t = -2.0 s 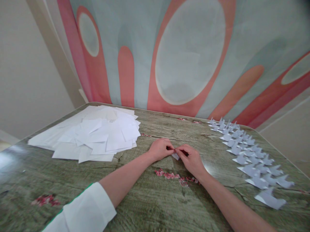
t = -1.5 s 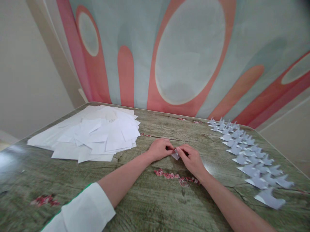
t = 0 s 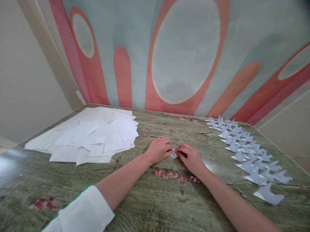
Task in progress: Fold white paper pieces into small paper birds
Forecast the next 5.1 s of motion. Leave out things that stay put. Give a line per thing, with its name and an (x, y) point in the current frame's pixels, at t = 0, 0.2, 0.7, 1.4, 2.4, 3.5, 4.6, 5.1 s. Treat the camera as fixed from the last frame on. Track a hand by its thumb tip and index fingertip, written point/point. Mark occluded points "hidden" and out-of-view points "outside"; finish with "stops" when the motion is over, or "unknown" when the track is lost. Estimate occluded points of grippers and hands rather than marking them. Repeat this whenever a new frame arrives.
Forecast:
left hand: (173, 151)/(171, 151) (173, 152)/(171, 152) (174, 154)/(170, 153) (174, 156)/(172, 155) (176, 154)/(173, 154) (169, 164)/(177, 158) (173, 164)/(176, 158) (173, 165)/(176, 158)

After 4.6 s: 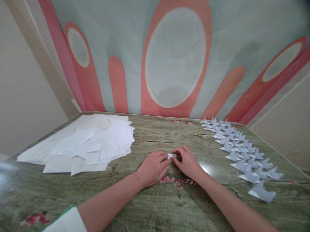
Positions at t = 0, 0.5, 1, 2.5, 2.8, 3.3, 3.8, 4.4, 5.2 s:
left hand: (169, 168)/(172, 162) (169, 169)/(172, 161) (169, 167)/(171, 162) (170, 169)/(173, 159) (170, 168)/(173, 161) (170, 168)/(173, 161) (169, 167)/(171, 158) (168, 163)/(170, 158) (167, 162)/(171, 158)
right hand: (173, 157)/(175, 153) (173, 159)/(176, 157) (171, 156)/(169, 158) (173, 159)/(170, 156) (176, 163)/(170, 160) (176, 163)/(170, 159) (174, 162)/(170, 158) (172, 162)/(170, 159) (175, 158)/(171, 158)

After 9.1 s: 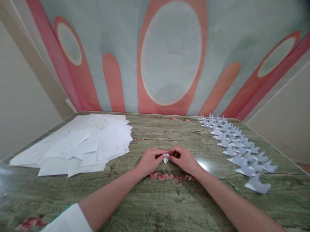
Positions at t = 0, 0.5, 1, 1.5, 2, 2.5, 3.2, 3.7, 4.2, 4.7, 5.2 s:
left hand: (167, 156)/(171, 153) (167, 157)/(172, 155) (169, 160)/(171, 156) (167, 159)/(169, 156) (166, 158)/(170, 157) (166, 159)/(170, 157) (166, 160)/(171, 158) (166, 160)/(170, 158) (166, 161)/(170, 159) (166, 161)/(170, 160) (168, 160)/(171, 158)
right hand: (169, 157)/(169, 155) (169, 157)/(169, 156) (169, 156)/(169, 157) (169, 156)/(169, 156) (171, 158)/(169, 157) (170, 157)/(169, 157) (170, 159)/(167, 159) (170, 159)/(169, 160) (169, 160)/(169, 160) (169, 161)/(168, 162) (176, 157)/(169, 158)

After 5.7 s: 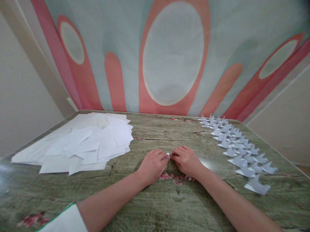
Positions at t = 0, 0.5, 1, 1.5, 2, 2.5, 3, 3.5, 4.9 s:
left hand: (167, 163)/(170, 161) (169, 166)/(169, 164) (169, 170)/(170, 163) (168, 174)/(168, 165) (165, 164)/(168, 160) (166, 164)/(168, 155) (166, 163)/(168, 154) (163, 159)/(167, 152) (165, 156)/(167, 154)
right hand: (175, 158)/(170, 158) (174, 158)/(171, 159) (174, 159)/(173, 161) (174, 159)/(173, 161) (172, 160)/(167, 156) (171, 161)/(166, 155) (169, 156)/(166, 155) stops

